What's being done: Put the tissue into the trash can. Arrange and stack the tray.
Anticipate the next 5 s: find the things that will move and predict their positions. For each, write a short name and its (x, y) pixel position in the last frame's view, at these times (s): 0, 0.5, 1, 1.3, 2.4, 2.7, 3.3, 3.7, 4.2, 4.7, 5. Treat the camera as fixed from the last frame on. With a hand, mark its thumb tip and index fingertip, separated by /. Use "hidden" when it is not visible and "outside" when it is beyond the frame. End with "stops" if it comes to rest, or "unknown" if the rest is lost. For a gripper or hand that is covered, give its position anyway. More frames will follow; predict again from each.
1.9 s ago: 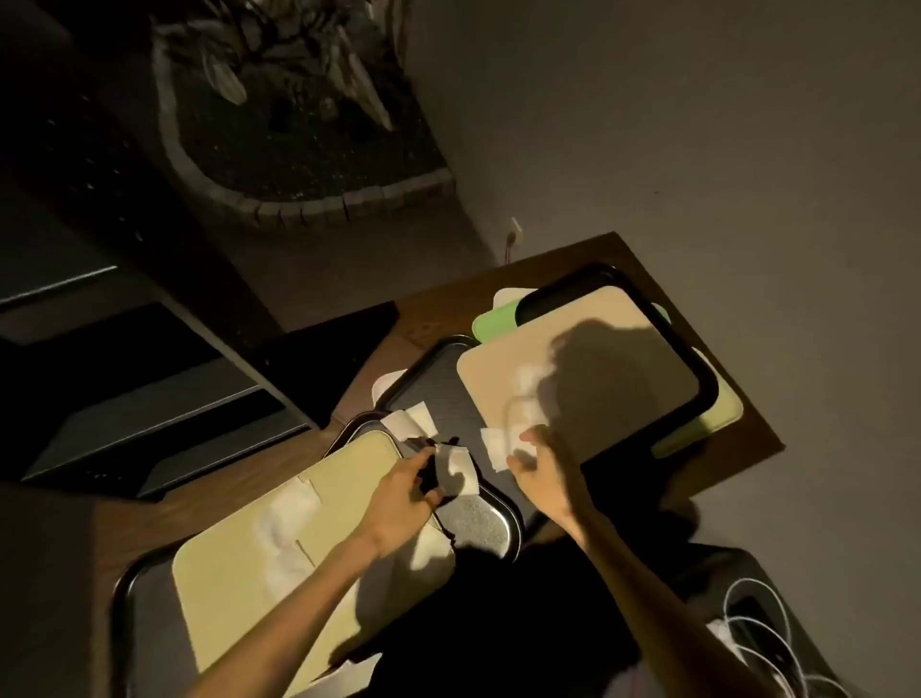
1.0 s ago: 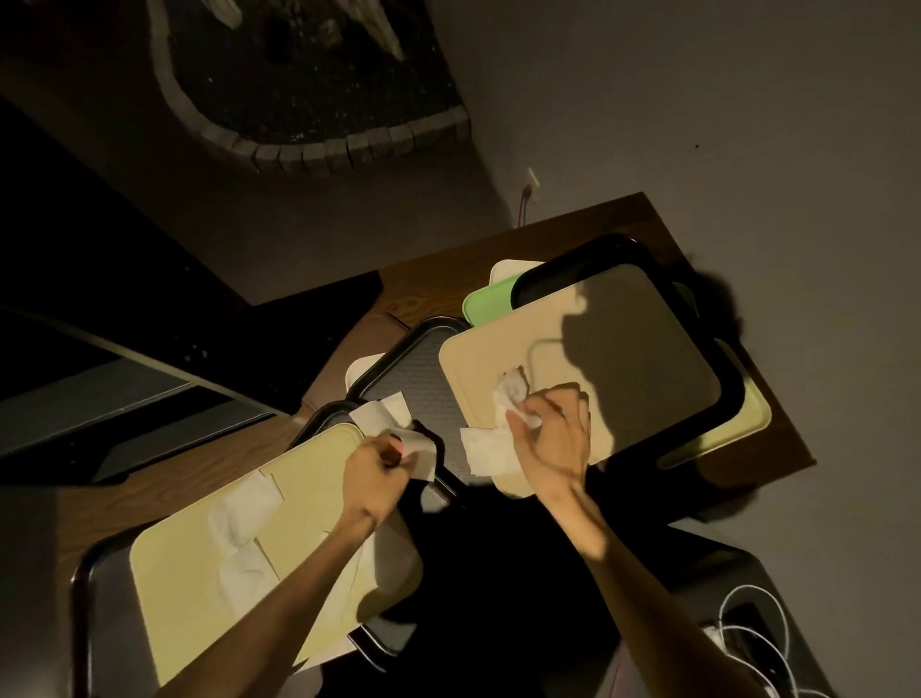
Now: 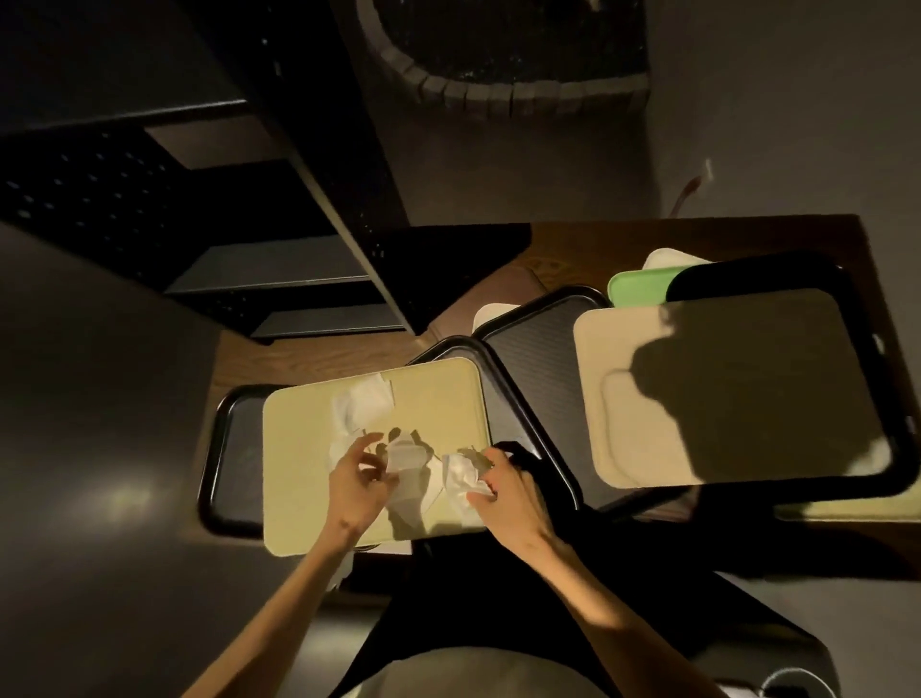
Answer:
crumpled white tissues: (463, 476) (457, 470) (346, 422) (334, 424) (115, 458) (69, 462) (208, 439) (200, 431) (200, 431) hidden hidden
white tissues: (404, 468) (401, 486) (319, 479) (312, 492) (47, 489) outside (171, 464) (170, 452) (170, 452) hidden hidden
left hand: (390, 480)/(383, 439) (421, 503)/(402, 512) (352, 490)/(321, 464) (347, 492)/(335, 496) (130, 484)/(139, 467) (84, 502)/(81, 497) (216, 466)/(210, 464) (227, 464)/(221, 462) (117, 462)/(120, 446) outside (38, 400)/(48, 372)
right hand: (474, 494)/(480, 455) (477, 485)/(482, 468) (372, 433)/(368, 385) (373, 432)/(357, 393) (157, 468)/(174, 452) (90, 472)/(129, 453) (234, 443)/(255, 432) (243, 445)/(259, 438) (129, 443)/(136, 429) (9, 425)/(24, 409) (75, 397)/(95, 370)

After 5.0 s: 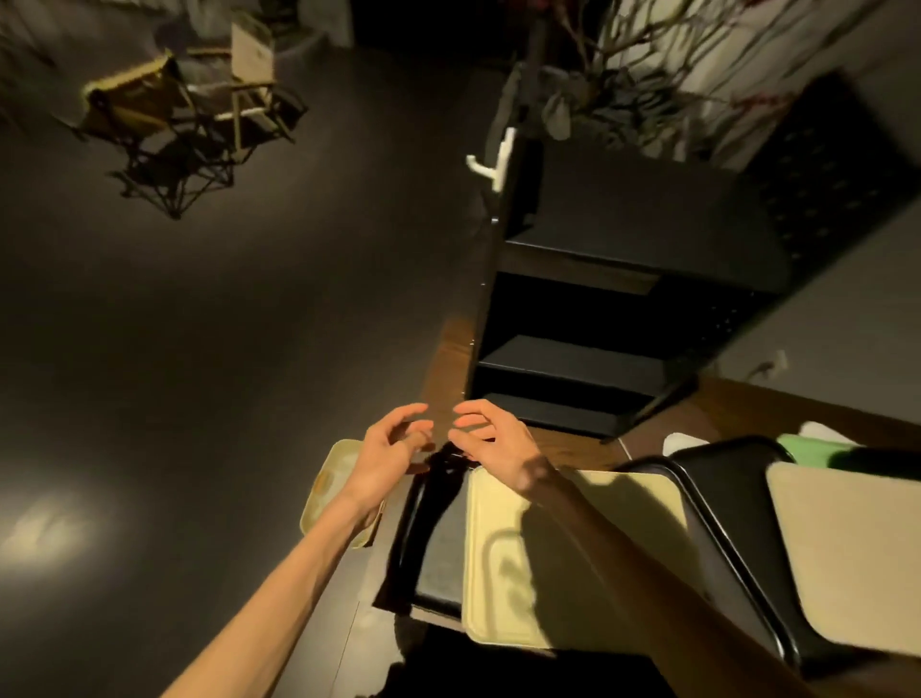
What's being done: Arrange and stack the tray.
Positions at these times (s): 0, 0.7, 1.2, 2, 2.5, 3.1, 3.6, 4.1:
pale yellow tray: (583, 561) (583, 561) (586, 559) (601, 533) (789, 490) (826, 517) (814, 504) (806, 504)
beige tray: (856, 554) (856, 554) (856, 554) (856, 554) (856, 554) hidden hidden (829, 543)
left hand: (428, 431)/(432, 408) (628, 576)/(647, 558) (682, 690)/(665, 581) (626, 608)/(671, 557) (823, 493)/(867, 448) (905, 486)/outside (899, 462)/(905, 443) (884, 466)/(891, 456)
right hand: (450, 436)/(454, 415) (709, 582)/(707, 572) (737, 620)/(731, 603) (817, 555)/(781, 548) (895, 576)/(884, 580) unknown

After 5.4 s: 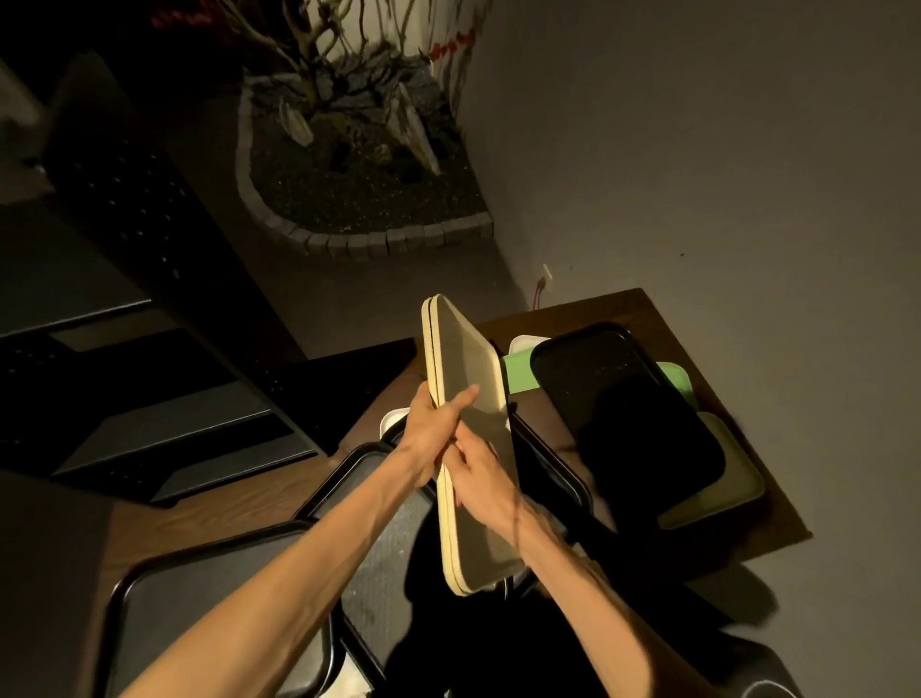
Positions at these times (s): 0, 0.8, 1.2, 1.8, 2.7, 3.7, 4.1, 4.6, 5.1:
pale yellow tray: (439, 446) (376, 449) hidden hidden hidden hidden hidden hidden hidden
beige tray: (475, 439) (483, 442) (521, 472) (529, 472) (585, 455) (516, 451) (524, 443) (526, 429) (594, 448)
black tray: (626, 420) (626, 420) (626, 420) (626, 420) (626, 420) (629, 410) (631, 415) (710, 363) (719, 350)
left hand: (474, 389)/(459, 388) (401, 375)/(408, 389) (427, 463)/(436, 459) (444, 486)/(455, 480) (466, 480)/(455, 490) (470, 447)/(468, 438) (475, 437)/(479, 430) (480, 421)/(478, 418) (555, 423)/(540, 426)
right hand: (446, 442)/(436, 401) (561, 400)/(545, 416) (581, 416)/(573, 444) (585, 427)/(583, 434) (644, 408)/(635, 414) (672, 440)/(699, 469) (670, 452)/(691, 481) (785, 393)/(784, 390) (807, 392)/(804, 389)

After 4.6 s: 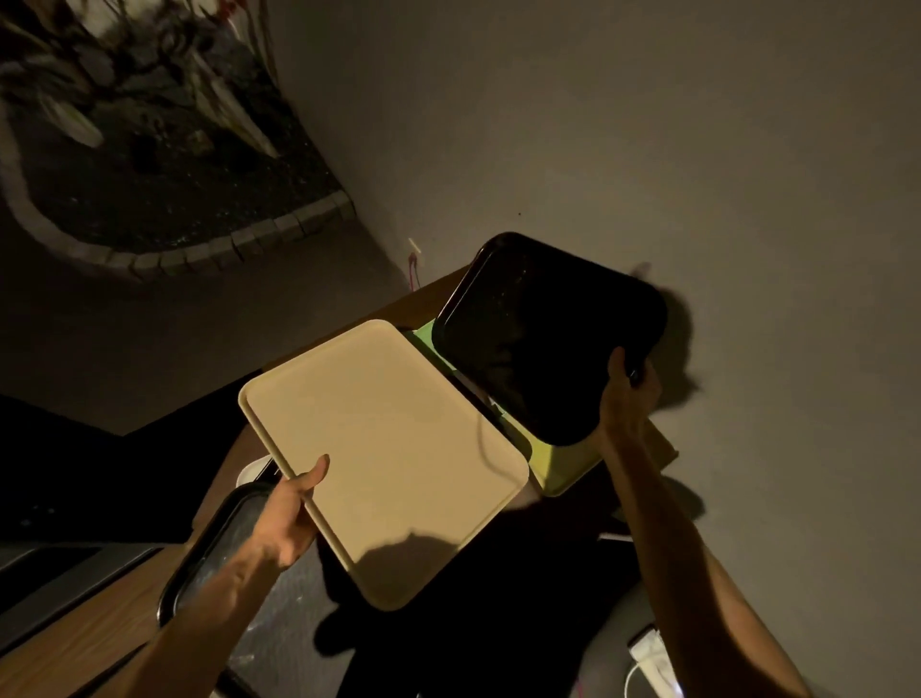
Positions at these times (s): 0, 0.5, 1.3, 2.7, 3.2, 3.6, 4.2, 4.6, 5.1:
beige tray: (383, 458) (468, 445) (474, 421) stops
black tray: (547, 338) (542, 331) (417, 383) (303, 600) (310, 598) (290, 603) outside outside outside
black tray: (266, 604) (266, 604) (266, 604) (266, 604) (266, 604) (404, 654) hidden hidden hidden
left hand: (332, 463)/(336, 455) (424, 430)/(416, 433) (344, 416)/(371, 412) outside outside outside outside outside outside
right hand: (618, 352)/(620, 345) (632, 351)/(630, 348) (493, 392)/(493, 405) (331, 547)/(337, 546) (333, 544)/(338, 541) (280, 544)/(286, 536) outside/(71, 684) outside outside

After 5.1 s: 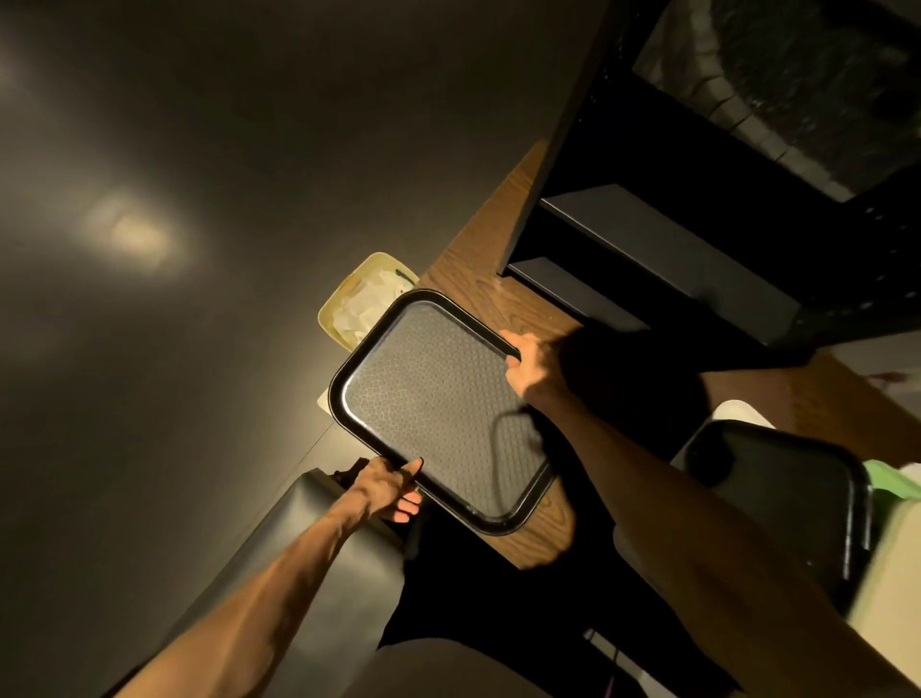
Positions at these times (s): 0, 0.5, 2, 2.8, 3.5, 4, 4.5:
black tray: (443, 410) (468, 419) (428, 374) (428, 374) (428, 374) hidden hidden
black tray: (439, 417) (467, 425) hidden hidden hidden hidden hidden
black tray: (777, 504) (777, 504) (739, 542) (655, 509) (499, 446) (484, 424) (492, 447)
left hand: (423, 461)/(417, 482) (404, 426)/(396, 441) (704, 567)/(705, 569) (621, 510)/(617, 511) (434, 422)/(432, 414) (424, 403)/(408, 394) (441, 440)/(431, 440)
right hand: (520, 367)/(507, 336) (549, 415)/(554, 396) (808, 627)/(822, 602) (772, 545)/(761, 538) (581, 485)/(592, 509) (560, 448)/(573, 469) (578, 462)/(589, 456)

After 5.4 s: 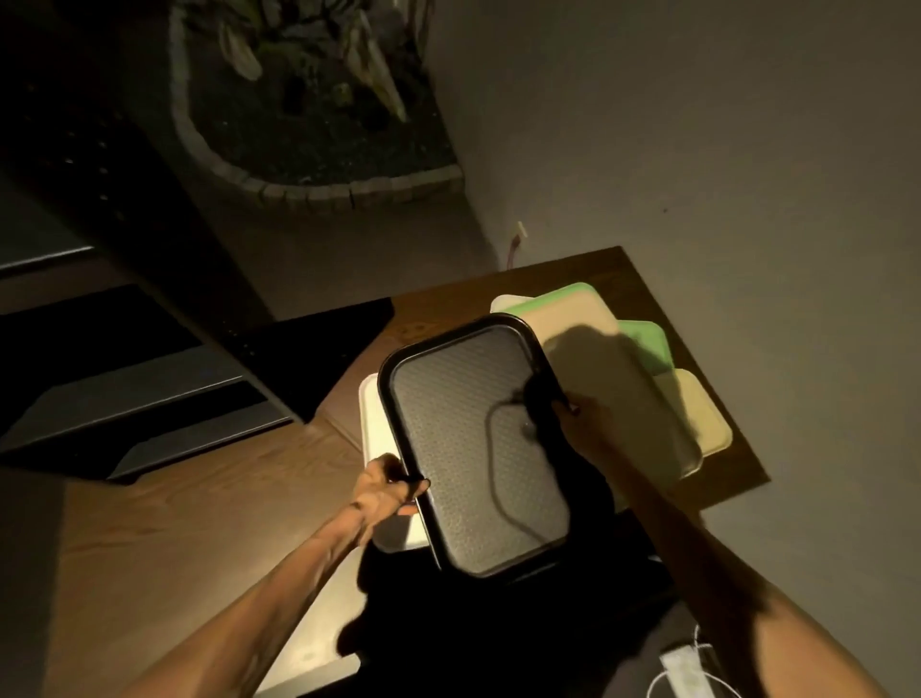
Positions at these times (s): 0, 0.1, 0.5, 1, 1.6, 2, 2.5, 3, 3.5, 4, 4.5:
beige tray: (619, 381) (619, 381) (619, 381) (619, 381) (619, 381) (525, 319) (487, 321) (472, 507) (375, 540) (309, 541) (306, 551)
black tray: (492, 446) (522, 430) (593, 398) (595, 398) (590, 400) (588, 403) (520, 432) (390, 545) (271, 615) (207, 615) (215, 613)
left hand: (423, 489)/(407, 480) (457, 469)/(442, 459) (536, 434)/(532, 429) (549, 431)/(541, 422) (543, 427)/(539, 424) (549, 410)/(536, 416) (481, 436)/(463, 437) (343, 551)/(332, 554) (227, 650)/(212, 667) (162, 632)/(141, 657) (179, 625)/(128, 593)
right hand: (557, 406)/(553, 414) (591, 391)/(585, 399) (653, 361)/(647, 359) (648, 353)/(647, 356) (639, 363)/(642, 376) (633, 366)/(642, 384) (582, 412)/(582, 416) (453, 506)/(476, 500) (336, 559)/(366, 550) (276, 571)/(313, 568) (283, 555)/(319, 531)

